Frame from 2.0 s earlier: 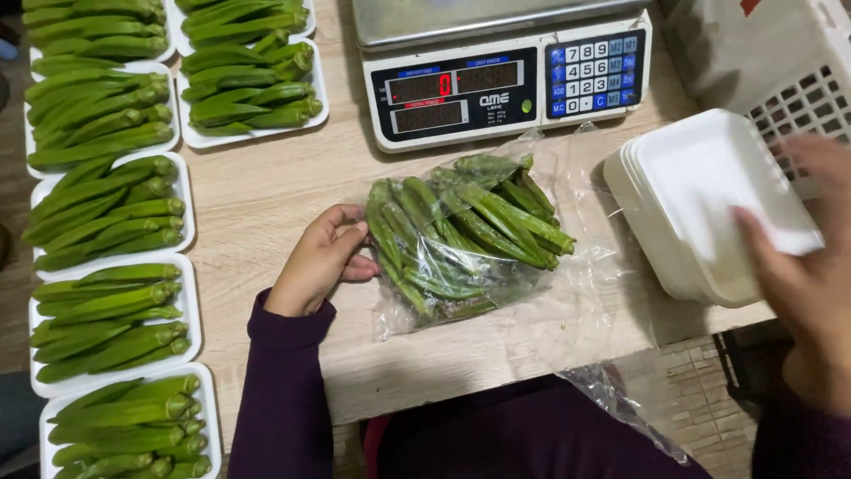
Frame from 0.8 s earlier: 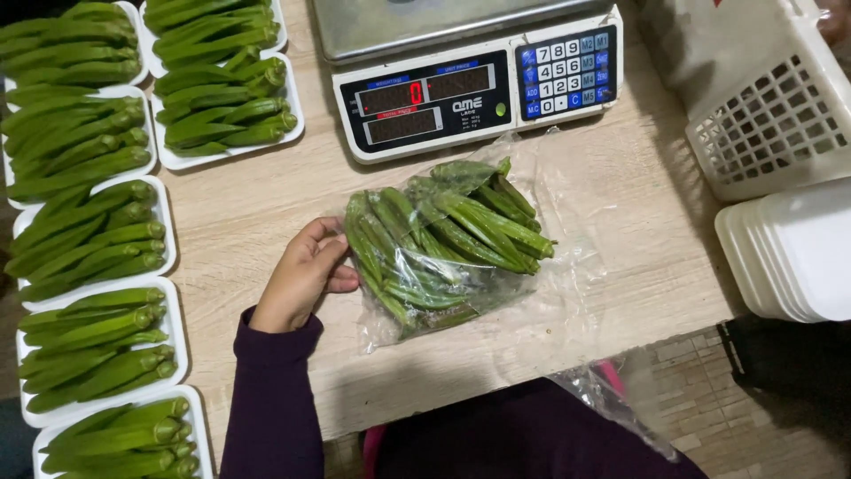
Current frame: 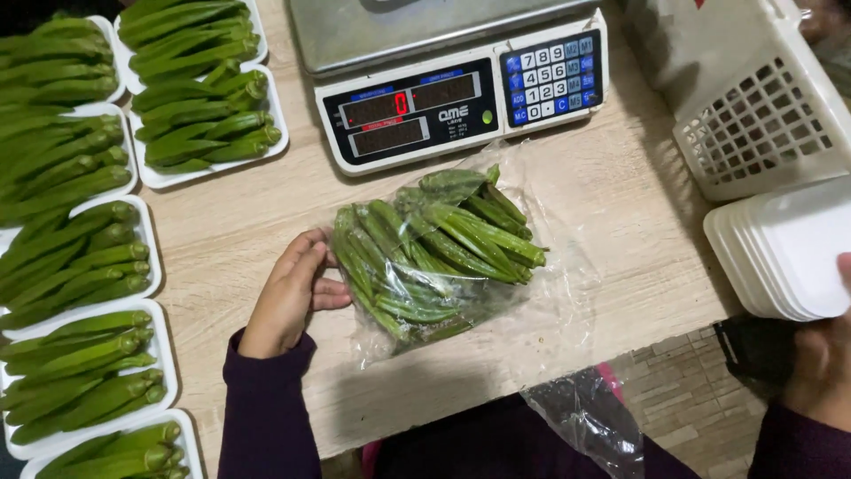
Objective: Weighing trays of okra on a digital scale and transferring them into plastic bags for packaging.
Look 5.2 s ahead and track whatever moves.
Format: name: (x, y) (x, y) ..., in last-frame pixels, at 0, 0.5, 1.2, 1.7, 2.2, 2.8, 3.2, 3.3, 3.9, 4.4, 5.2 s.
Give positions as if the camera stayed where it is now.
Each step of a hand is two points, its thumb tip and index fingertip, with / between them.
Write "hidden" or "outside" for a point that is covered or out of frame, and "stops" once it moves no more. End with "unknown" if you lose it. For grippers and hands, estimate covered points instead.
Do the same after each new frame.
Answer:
stack of empty white foam trays: (787, 250) (799, 240) (769, 216) (675, 242) stops
clear plastic bag of okra: (436, 257) (438, 259) (437, 258) (428, 256) (423, 258) (424, 255) (421, 256) (422, 256) (418, 257) stops
long thick okra pod: hidden hidden hidden hidden (489, 228) (488, 224) (504, 218) (494, 225) (494, 216) (510, 208) (576, 190)
left hand: (322, 248)/(333, 232) (326, 249)/(334, 235) (328, 249)/(336, 236) (315, 242)/(328, 229) (319, 242)/(322, 247) stops
right hand: (830, 296)/(839, 250) (844, 248)/(803, 221) (826, 237)/(827, 215) unknown

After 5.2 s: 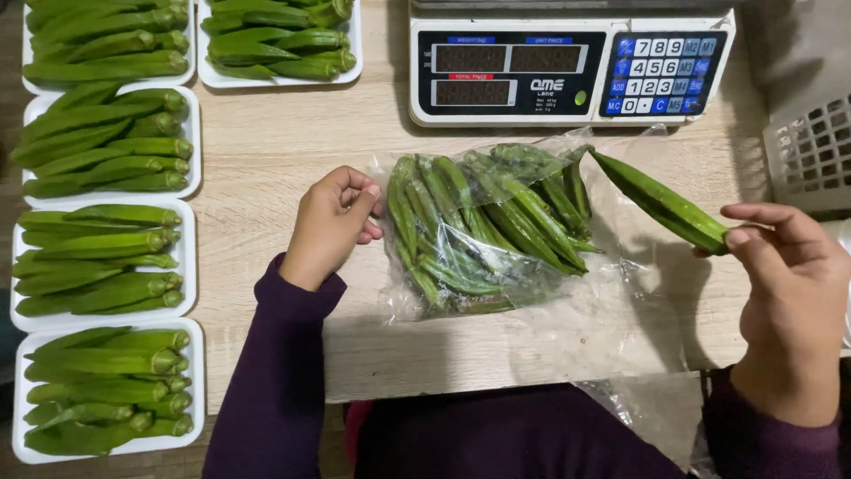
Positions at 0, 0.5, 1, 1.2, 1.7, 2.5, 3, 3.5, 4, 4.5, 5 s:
clear plastic bag of okra: (487, 230) (492, 228) (493, 233) (493, 233) (517, 236) (516, 233) (519, 237) (520, 223) (502, 227) (493, 224) (487, 217)
long thick okra pod: (660, 202) (608, 222) (603, 217) stops
left hand: (374, 189)/(376, 196) (375, 187)/(377, 192) (387, 207)/(360, 167) (396, 195)/(388, 182) (457, 183)/(446, 210) (464, 186)/(471, 176) (460, 178)/(460, 180) (422, 113)/(421, 112) (405, 112)/(392, 103) (372, 189)/(371, 178) (366, 197)/(370, 181)
right hand: (731, 228)/(734, 217) (634, 268)/(663, 236) (669, 258)/(697, 226) (667, 352)/(652, 300) (613, 355)/(616, 341) (490, 239)/(493, 253) (466, 239)/(487, 228) (458, 317)/(466, 323) (485, 383)/(508, 348) (489, 273)/(438, 271) (406, 262)/(419, 267)

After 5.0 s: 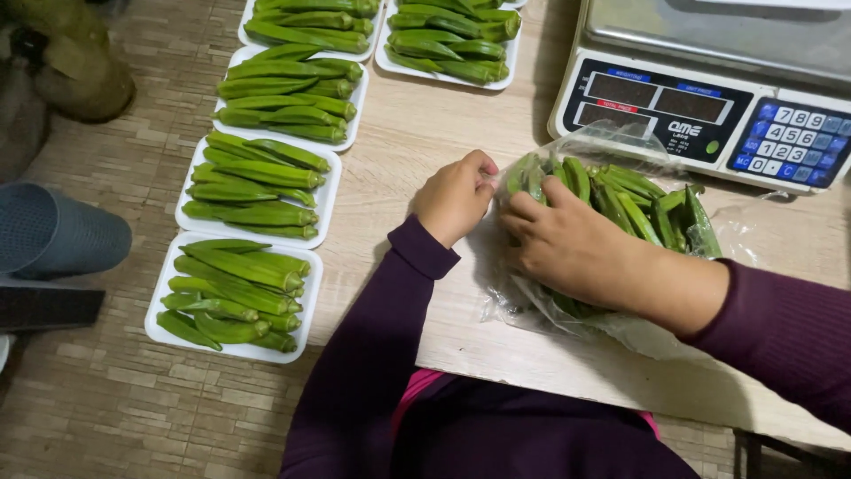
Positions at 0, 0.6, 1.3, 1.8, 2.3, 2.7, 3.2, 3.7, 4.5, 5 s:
clear plastic bag of okra: (592, 233) (605, 246) stops
small light green okra pod: (532, 189) (617, 191) outside outside stops
small dark green okra pod: hidden hidden hidden hidden hidden hidden (546, 173) (578, 168) (645, 127) outside
left hand: (485, 189)/(490, 177) (488, 182)/(485, 172) (490, 172)/(486, 166) (490, 183)/(488, 173) (482, 173)/(482, 179) (479, 174)/(484, 175) (519, 183)/(520, 174) (505, 165)/(506, 151) (504, 167)/(506, 159) (499, 173)/(502, 160)
right hand: (520, 250)/(531, 257) (657, 206)/(645, 184) outside (735, 9)/outside (532, 250)/(558, 222) (580, 191)/(592, 172) (569, 190)/(568, 159) (601, 168)/(604, 165) (683, 118)/(678, 128) outside

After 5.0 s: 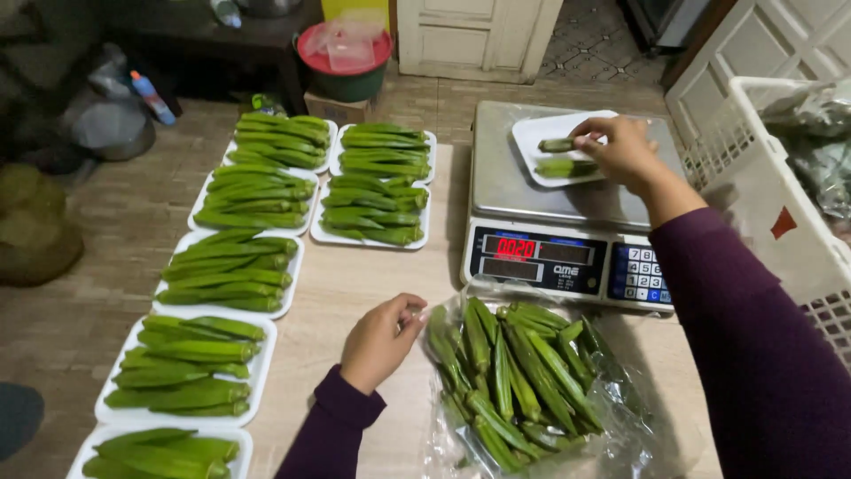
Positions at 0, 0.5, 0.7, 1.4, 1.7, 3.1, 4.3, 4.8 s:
clear plastic bag of okra: (521, 379) (518, 374) (518, 374) (519, 375) (521, 374) (524, 380) (515, 359) (515, 359)
white foam tray: (569, 146) (578, 145) (577, 146) (584, 177) stops
right hand: (574, 139)/(569, 137) (650, 162)/(612, 134) (654, 169)/(625, 143) (517, 358)/(511, 343) (477, 403)/(490, 383) (474, 392)/(481, 379) (553, 143)/(570, 143) (572, 134)/(552, 141)

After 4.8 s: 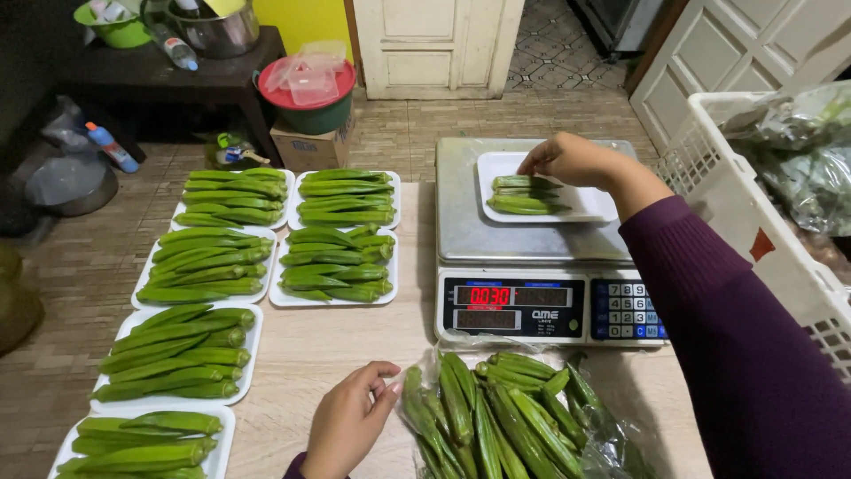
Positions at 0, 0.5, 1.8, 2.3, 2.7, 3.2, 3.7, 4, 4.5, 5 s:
clear plastic bag of okra: (503, 419) (511, 435) (505, 430) (505, 430) (505, 430) (505, 430) (505, 430) (505, 430) (505, 430) (508, 436)
white foam tray: (548, 186) (548, 186) (548, 186) (548, 186) (548, 186) (541, 188) (547, 186) (545, 186) (536, 233) (536, 233)
short green okra pod: hidden hidden (510, 400) (516, 163) (514, 171) stops
left hand: (396, 387)/(397, 375) (396, 390)/(396, 376) (373, 379)/(375, 370) (364, 370)/(365, 363) (365, 369)/(367, 364) (368, 371)/(370, 364) (367, 373)/(370, 365) (366, 370)/(370, 364) (380, 375)/(380, 366) (393, 397)/(395, 384)
right hand: (538, 172)/(519, 179) (541, 338)/(507, 302) (540, 401)/(540, 370) (523, 162)/(524, 160) (521, 158)/(521, 160) (577, 196)/(560, 203) (518, 229)/(501, 193) (501, 234)/(488, 205) (519, 256)/(514, 235) (531, 445)/(517, 428)

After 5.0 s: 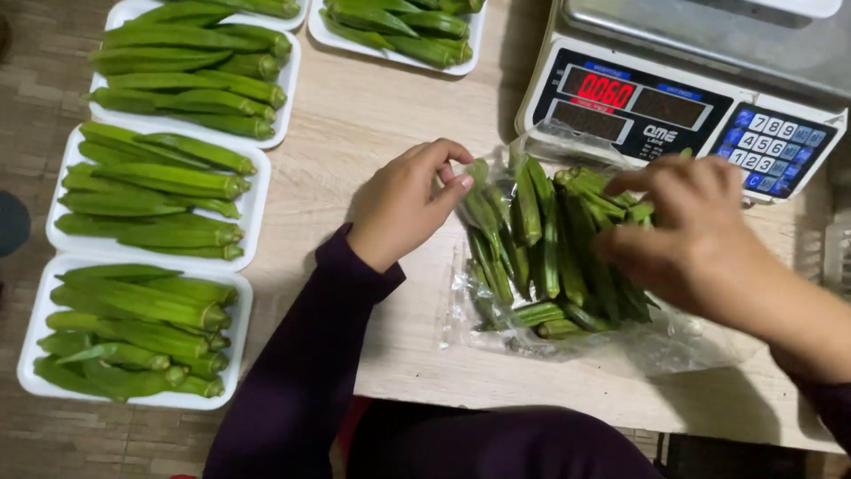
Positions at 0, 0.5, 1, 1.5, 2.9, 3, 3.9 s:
slender pointed okra pod: hidden hidden (688, 188) outside hidden hidden hidden
left hand: (466, 179)/(467, 168) (466, 178)/(467, 166) (466, 180)/(468, 166) (465, 182)/(465, 164) (455, 177)/(456, 155) (464, 188)/(462, 160) (458, 201)/(466, 184)
right hand: (607, 259)/(602, 239) (564, 272)/(562, 280) (765, 187)/(750, 168) outside outside unknown

